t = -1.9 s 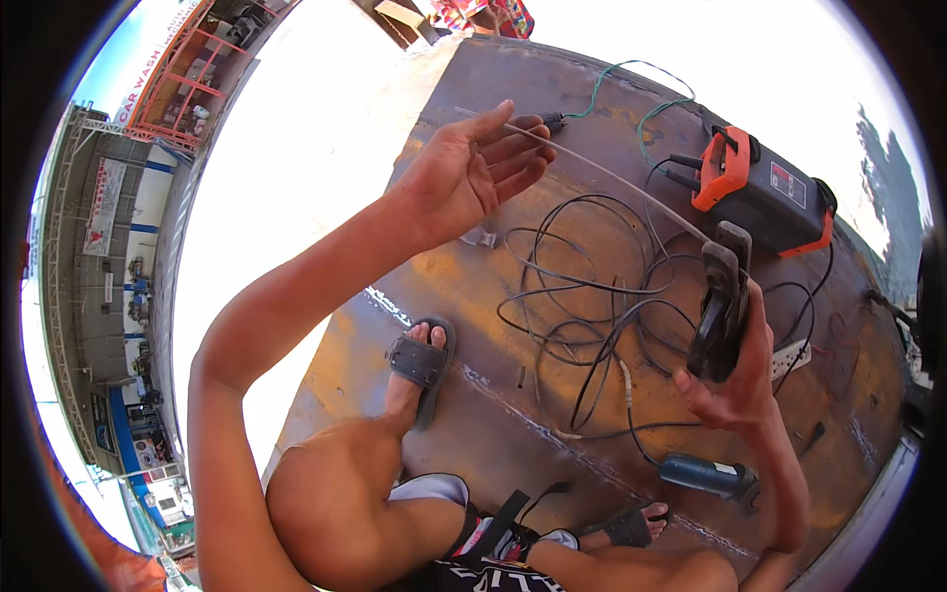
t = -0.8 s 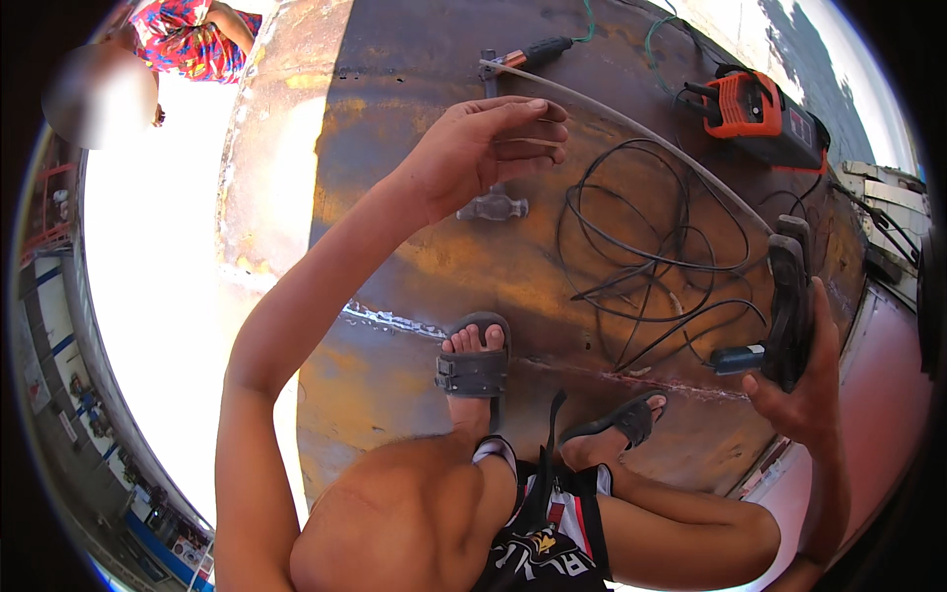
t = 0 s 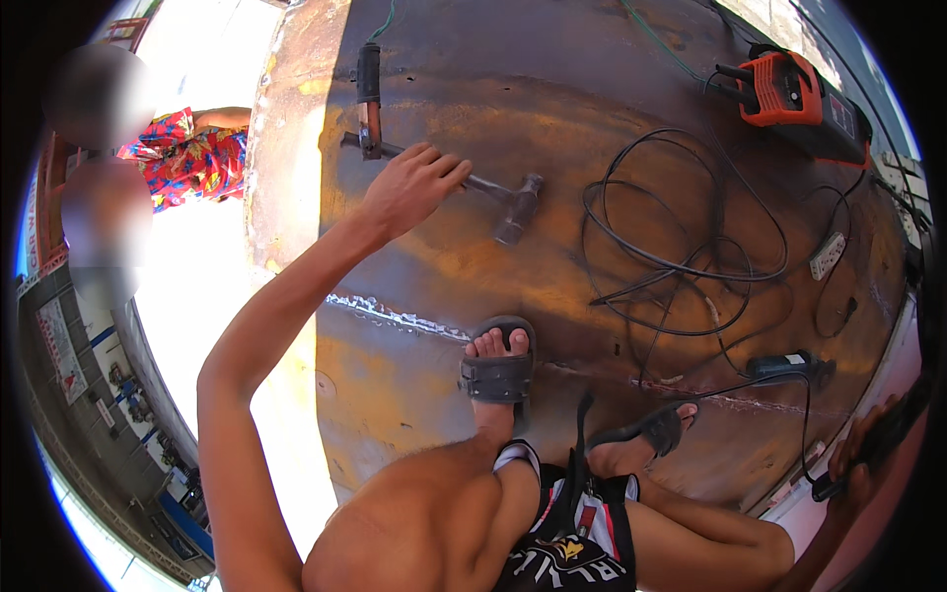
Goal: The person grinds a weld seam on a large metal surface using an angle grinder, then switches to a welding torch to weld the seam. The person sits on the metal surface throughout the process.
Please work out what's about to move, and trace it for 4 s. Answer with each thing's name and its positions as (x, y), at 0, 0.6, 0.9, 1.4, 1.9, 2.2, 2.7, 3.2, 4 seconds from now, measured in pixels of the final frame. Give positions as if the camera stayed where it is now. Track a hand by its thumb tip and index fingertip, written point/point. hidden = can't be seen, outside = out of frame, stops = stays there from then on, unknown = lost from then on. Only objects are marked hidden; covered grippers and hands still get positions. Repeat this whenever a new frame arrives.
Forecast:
black electrode holder with welding rod: (885, 432) (907, 386) (906, 397) (840, 346) (663, 234) (613, 210) (678, 203) (708, 225) (692, 234)
ball-peen hammer: (471, 182) (466, 132) (428, 115) (473, 111) (472, 118) (466, 125) (468, 135) (464, 144) (442, 131)
copper ground clamp with green wire: (368, 101) (337, 244) (375, 283) (379, 194) (387, 191) (386, 194) (424, 198) (409, 199) (391, 206)
left hand: (453, 190)/(463, 167) (449, 160)/(438, 171) (424, 138)/(428, 167) (477, 127)/(465, 122) (477, 135)/(464, 127) (473, 147)/(463, 134) (498, 116)/(501, 65) (482, 146)/(505, 70) (443, 149)/(456, 63)
right hand: (857, 472)/(891, 391) (869, 435)/(890, 368) (863, 435)/(895, 357) (779, 400)/(861, 303) (638, 306)/(673, 186) (603, 280)/(629, 159) (650, 265)/(691, 158) (674, 279)/(729, 181) (655, 295)/(710, 192)

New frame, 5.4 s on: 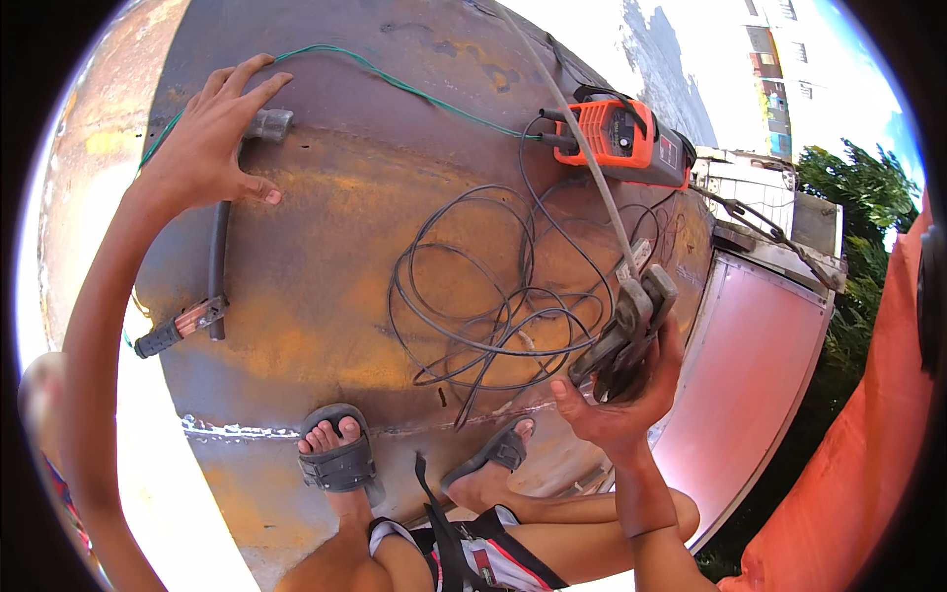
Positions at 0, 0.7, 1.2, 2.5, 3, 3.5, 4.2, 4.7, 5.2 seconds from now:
black electrode holder with welding rod: (629, 333) (605, 202) (478, 259) (477, 270) (516, 279) (475, 279) (454, 278) (432, 297) (472, 280)
black angle grinder plug: (664, 292) (664, 292) (646, 276) (598, 444) stops
black welding machine plug: hidden (560, 165) (560, 165) (560, 165) (601, 208) (646, 270) (647, 261) (646, 264) (640, 258)
left hand: (262, 193)/(284, 73) (632, 182)/(602, 151) (527, 205)/(468, 135) (537, 224)/(475, 140) (541, 262)/(503, 201) (488, 240)/(470, 187) (468, 229)/(437, 181) (434, 245)/(412, 193) (502, 258)/(464, 228)
right hand: (546, 379)/(656, 297) (672, 244)/(687, 228) (644, 279)/(650, 285) (678, 314)/(689, 303) (583, 210)/(596, 202) (650, 277)/(650, 269) (645, 257)/(651, 259) (640, 258)/(647, 260) (677, 168)/(665, 173)

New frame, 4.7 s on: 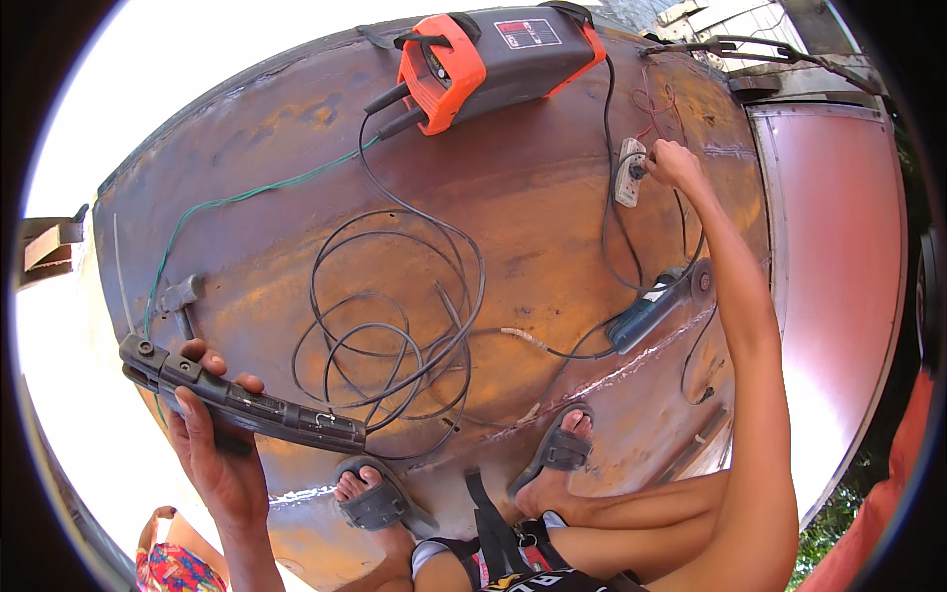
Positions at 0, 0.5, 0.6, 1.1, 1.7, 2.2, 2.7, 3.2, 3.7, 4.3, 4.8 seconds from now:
black electrode holder with welding rod: (229, 403) (239, 382) (236, 380) (214, 374) (202, 371) (208, 366) (204, 374) (217, 373) (219, 371) (222, 380) (243, 385)
left hand: (174, 391)/(191, 341) (216, 370)/(242, 333) (220, 369)/(250, 334) (202, 372)/(232, 335) (186, 369)/(216, 337) (191, 365)/(222, 334) (185, 374)/(217, 341) (201, 370)/(234, 340) (208, 364)/(239, 340) (209, 378)/(243, 346) (232, 384)/(263, 352)
right hand: (641, 164)/(652, 161) (593, 39)/(599, 54) (578, 23)/(585, 35) (595, 27)/(595, 34) (599, 24)/(598, 33) (439, 71)/(437, 47) (457, 64)/(456, 46) (479, 95)/(472, 60) (450, 82)/(454, 55) (451, 75)/(448, 52) (470, 114)/(465, 74)

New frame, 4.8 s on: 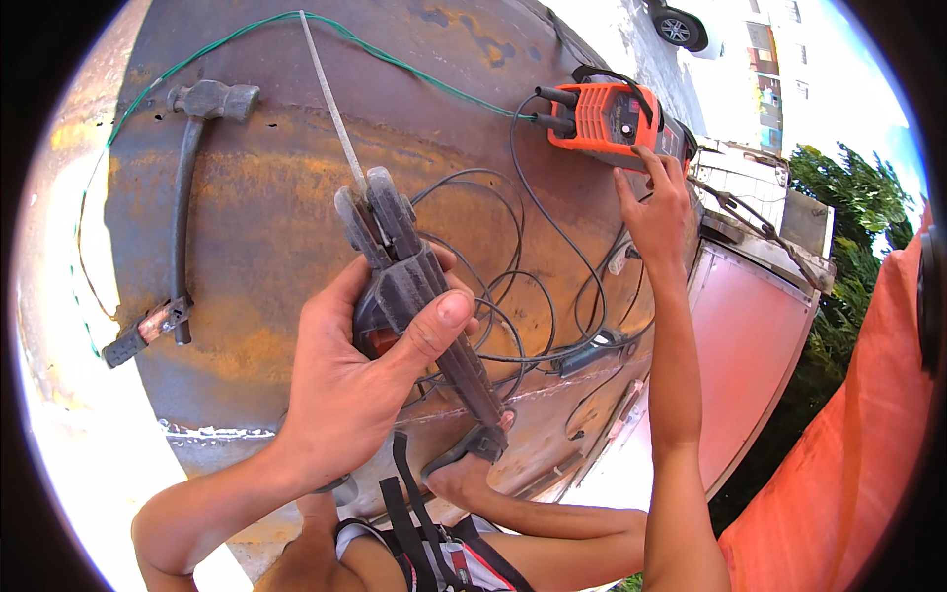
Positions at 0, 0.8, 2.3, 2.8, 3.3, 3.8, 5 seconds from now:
black electrode holder with welding rod: (410, 292) (429, 303) (463, 314) (460, 344) (486, 375) (410, 375) (371, 364)
left hand: (463, 293)/(443, 261) (479, 305)/(458, 273) (505, 331)/(492, 299) (499, 392)/(457, 308) (134, 346)/(115, 317) (123, 346)/(113, 324) (125, 342)/(113, 321)
right hand: (621, 174)/(637, 148) (618, 130)/(626, 120) (624, 137)/(642, 117) (438, 386)/(489, 289) (471, 401)/(513, 341) (442, 399)/(422, 356) (410, 387)/(366, 353)

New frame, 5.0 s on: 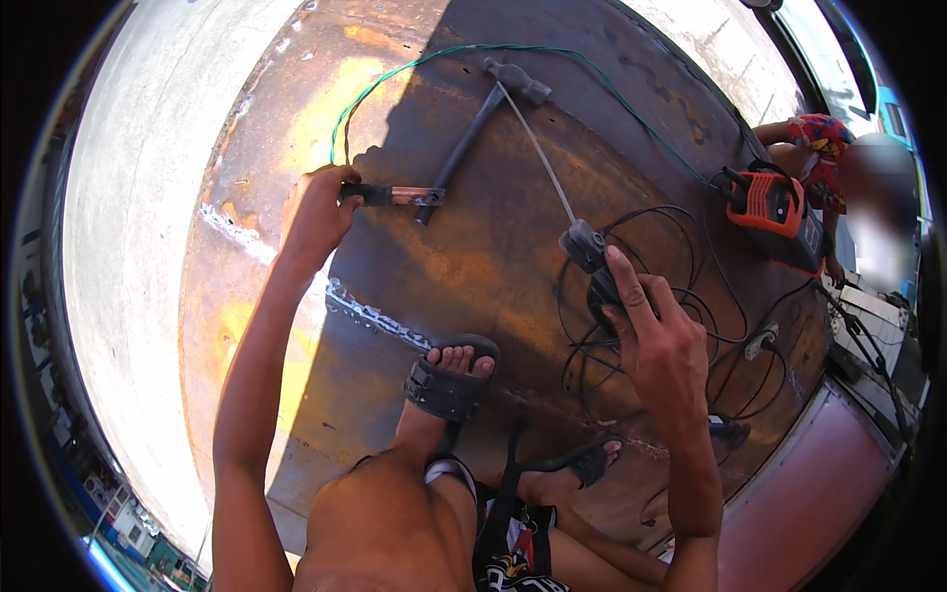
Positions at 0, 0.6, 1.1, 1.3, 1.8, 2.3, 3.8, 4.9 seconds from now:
black electrode holder with welding rod: (601, 271) (596, 275) (604, 270) (608, 269) (595, 263) (594, 268) (592, 267) (699, 257)
right hand: (610, 313)/(613, 248) (611, 322)/(613, 252) (616, 317)/(623, 248) (619, 315)/(626, 247) (609, 312)/(613, 241) (610, 314)/(614, 244) (600, 319)/(611, 243) (639, 308)/(720, 208)

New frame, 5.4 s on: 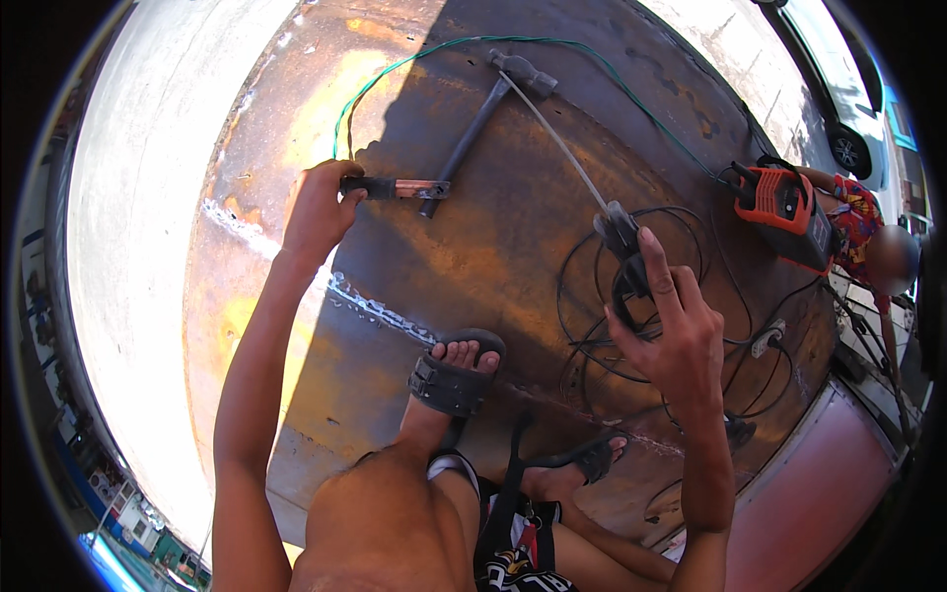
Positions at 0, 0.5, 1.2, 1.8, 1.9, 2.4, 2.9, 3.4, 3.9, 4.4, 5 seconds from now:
black electrode holder with welding rod: (629, 256) (623, 251) (619, 248) (623, 252) (619, 249) (668, 248) (643, 244) (665, 246) (635, 242) stops
right hand: (624, 313)/(649, 229) (616, 308)/(639, 225) (622, 309)/(637, 222) (624, 313)/(639, 225) (625, 314)/(639, 225) (619, 301)/(672, 205) (628, 303)/(661, 200) (645, 295)/(691, 205) (637, 299)/(650, 208) stops

